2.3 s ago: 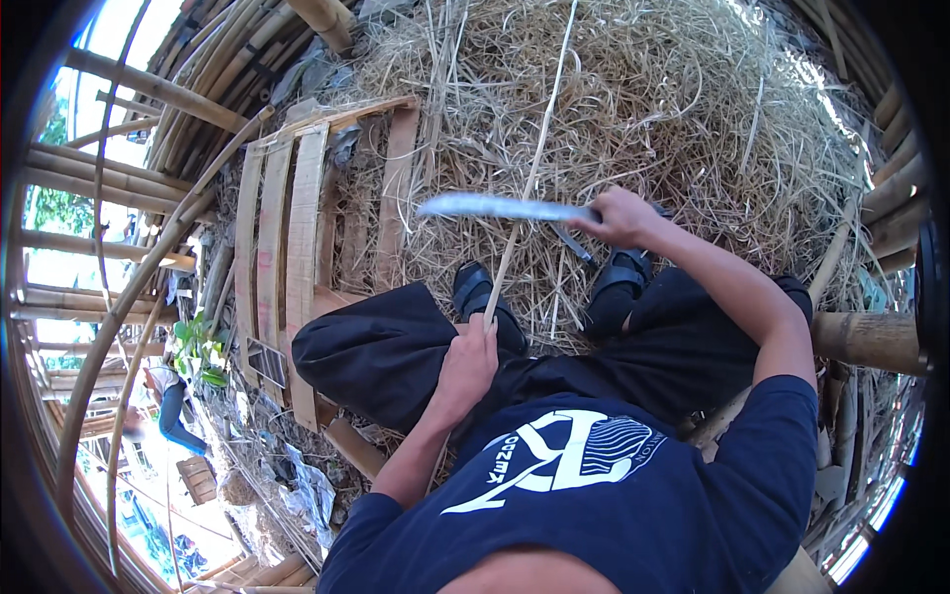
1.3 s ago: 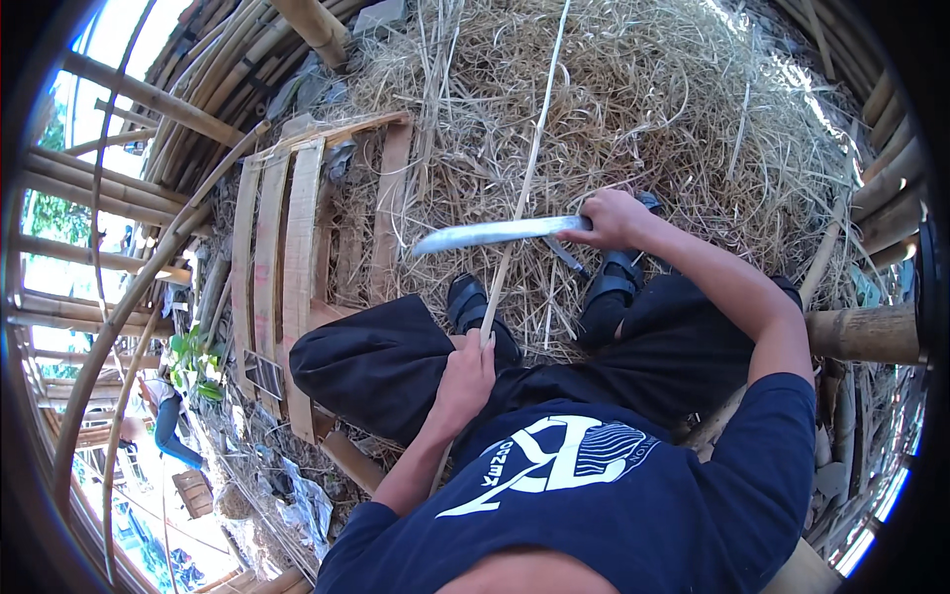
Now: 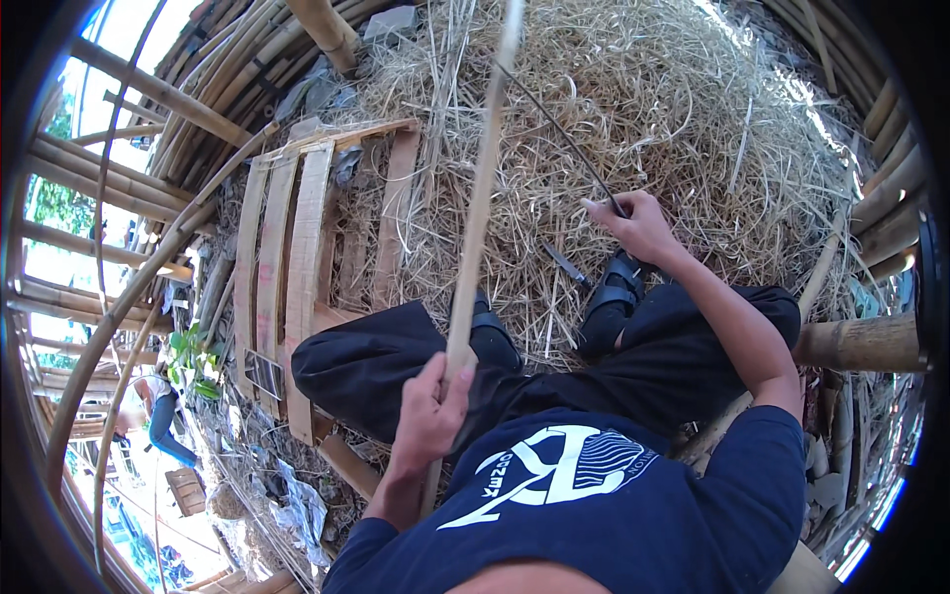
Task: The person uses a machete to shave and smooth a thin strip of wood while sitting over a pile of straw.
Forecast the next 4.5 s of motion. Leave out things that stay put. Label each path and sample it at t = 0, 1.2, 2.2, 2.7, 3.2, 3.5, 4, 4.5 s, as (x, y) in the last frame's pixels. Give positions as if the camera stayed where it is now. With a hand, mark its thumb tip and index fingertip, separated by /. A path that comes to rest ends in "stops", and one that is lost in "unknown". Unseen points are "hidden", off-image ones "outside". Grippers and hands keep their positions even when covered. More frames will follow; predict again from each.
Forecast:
long steel machete: (573, 146) (603, 180) (543, 191) (547, 183) (538, 202) (511, 257) (528, 234) (522, 230)
long thin bamboo strip: (478, 215) (549, 189) (539, 184) (556, 165) (558, 167) (560, 162) (552, 176) (546, 176)
left hand: (469, 365)/(467, 376) (536, 250)/(533, 265) (514, 281)/(522, 281) (536, 292)/(543, 260) (529, 291)/(543, 303) (534, 286)/(530, 299) (527, 289)/(518, 301) (521, 289)/(511, 300)
right hand: (591, 209)/(616, 232) (611, 204)/(626, 235) (575, 235)/(593, 247) (577, 231)/(592, 242) (565, 242)/(594, 262) (553, 271)/(587, 268) (564, 248)/(601, 255) (560, 257)/(597, 263)

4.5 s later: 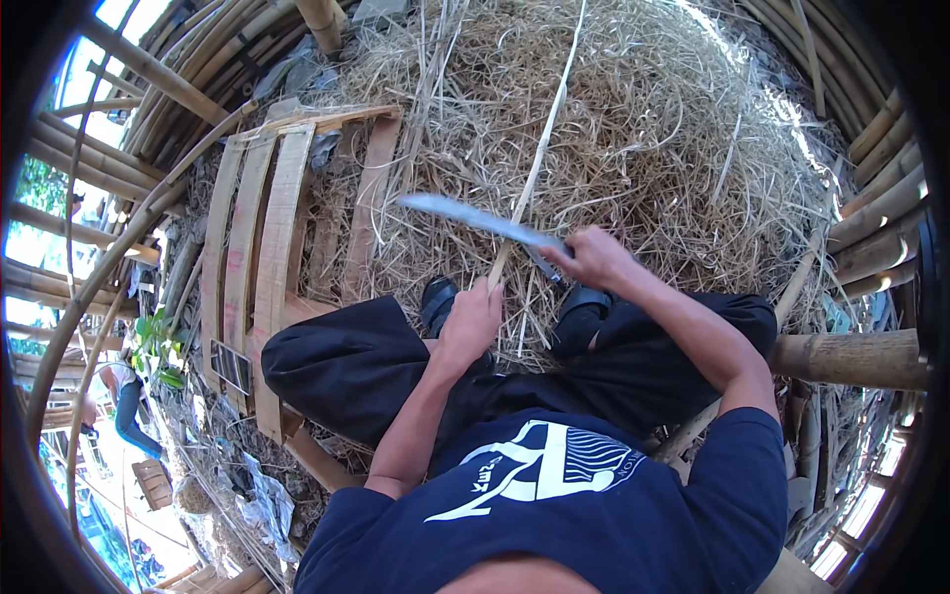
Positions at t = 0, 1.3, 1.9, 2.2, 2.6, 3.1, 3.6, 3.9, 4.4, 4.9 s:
long steel machete: (505, 227) (537, 187) (528, 216) (511, 242) (511, 256) (547, 186) (575, 150) (498, 270) (505, 269) (509, 271)
long thin bamboo strip: (534, 174) (533, 191) (532, 191) (535, 185) (537, 187) (531, 193) (536, 189) (529, 190) (535, 176) (536, 179)
left hand: (501, 287)/(489, 298) (498, 309)/(487, 319) (493, 320)/(480, 330) (496, 317)/(484, 328) (504, 326)/(487, 333) (495, 332)/(481, 339) (497, 339)/(484, 349) (497, 325)/(486, 339) (504, 291)/(498, 308) (504, 299)/(497, 309)
right hand: (543, 257)/(578, 265) (566, 217)/(595, 233) (563, 234)/(598, 240) (556, 251)/(589, 250) (558, 256)/(589, 252) (575, 227)/(607, 229) (592, 190)/(616, 217) (544, 287)/(580, 282) (546, 282)/(582, 276) (552, 281)/(588, 268)

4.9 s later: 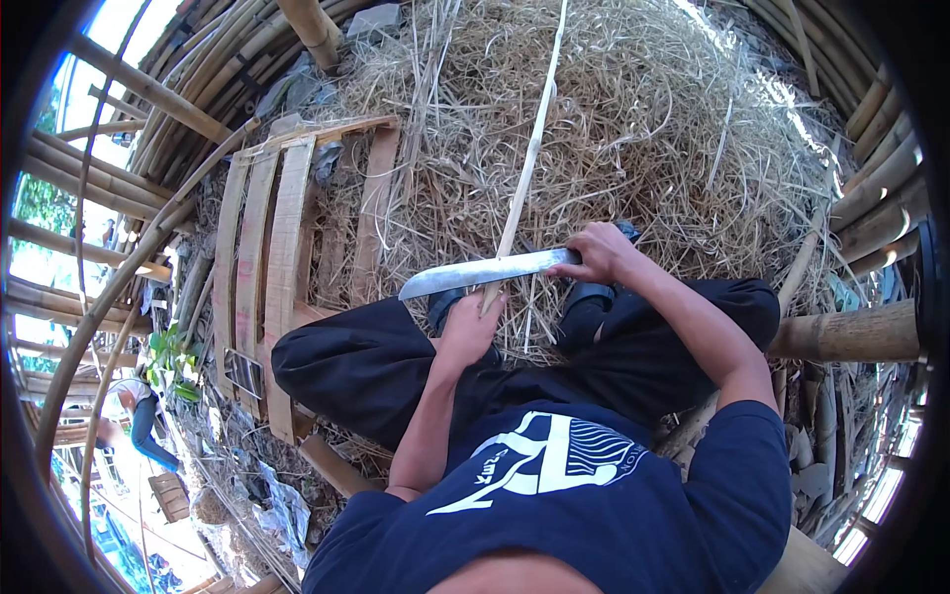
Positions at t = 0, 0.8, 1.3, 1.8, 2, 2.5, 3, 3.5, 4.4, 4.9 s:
long steel machete: (508, 267) (519, 223) (506, 229) (503, 257) (509, 218) (493, 274) (529, 205) (526, 179) (507, 232) (516, 288)
long thin bamboo strip: (527, 175) (527, 181) (519, 177) (523, 183) (517, 181) (526, 190) (517, 206) (521, 208) (530, 186) (532, 189)
left hand: (504, 294)/(498, 305) (503, 296)/(494, 307) (499, 295)/(488, 309) (499, 306)/(489, 317) (498, 305)/(489, 317) (499, 314)/(489, 327) (485, 342)/(478, 355) (487, 360)/(481, 372) (505, 319)/(498, 344) (510, 323)/(505, 347)
right hand: (550, 273)/(586, 259) (555, 247)/(588, 251) (547, 257)/(582, 261) (549, 258)/(583, 252) (546, 246)/(583, 247) (539, 261)/(572, 252) (557, 227)/(594, 228) (562, 214)/(590, 232) (551, 260)/(587, 270) (560, 286)/(597, 281)

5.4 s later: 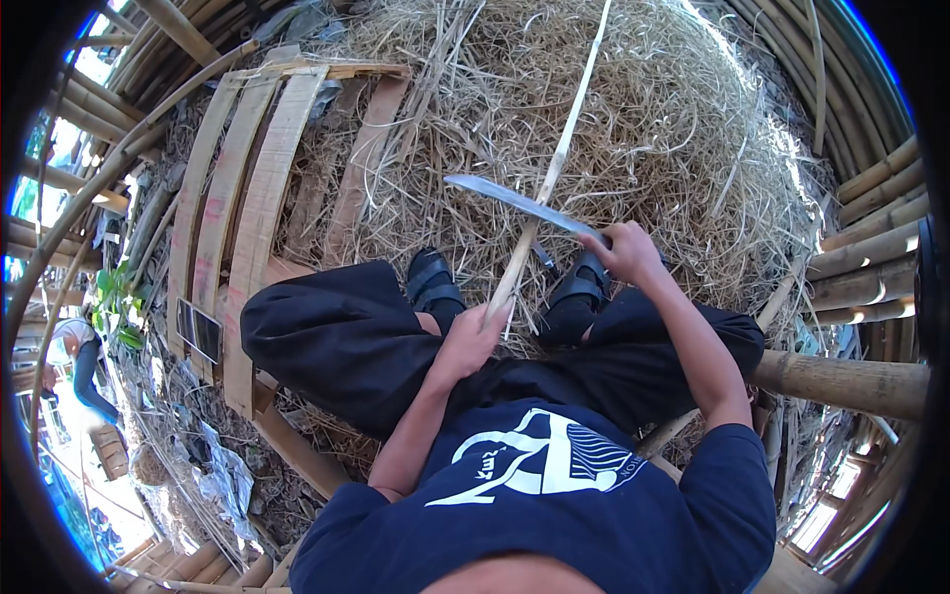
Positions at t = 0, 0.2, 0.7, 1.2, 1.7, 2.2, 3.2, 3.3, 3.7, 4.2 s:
long steel machete: (540, 211) (506, 260) (537, 217) (545, 186) (509, 242) (517, 257) (562, 168) (550, 161) (563, 154) (515, 247)
long thin bamboo strip: (552, 175) (556, 166) (560, 161) (562, 149) (562, 147) (562, 150) (569, 147) (558, 144) (560, 147) (562, 157)
right hand: (574, 252)/(604, 256) (555, 283)/(584, 281) (571, 250)/(599, 252) (577, 231)/(601, 247) (555, 258)/(581, 259) (559, 260)/(592, 251) (582, 206)/(609, 211) (579, 197)/(603, 214) (591, 190)/(611, 200) (553, 281)/(572, 265)

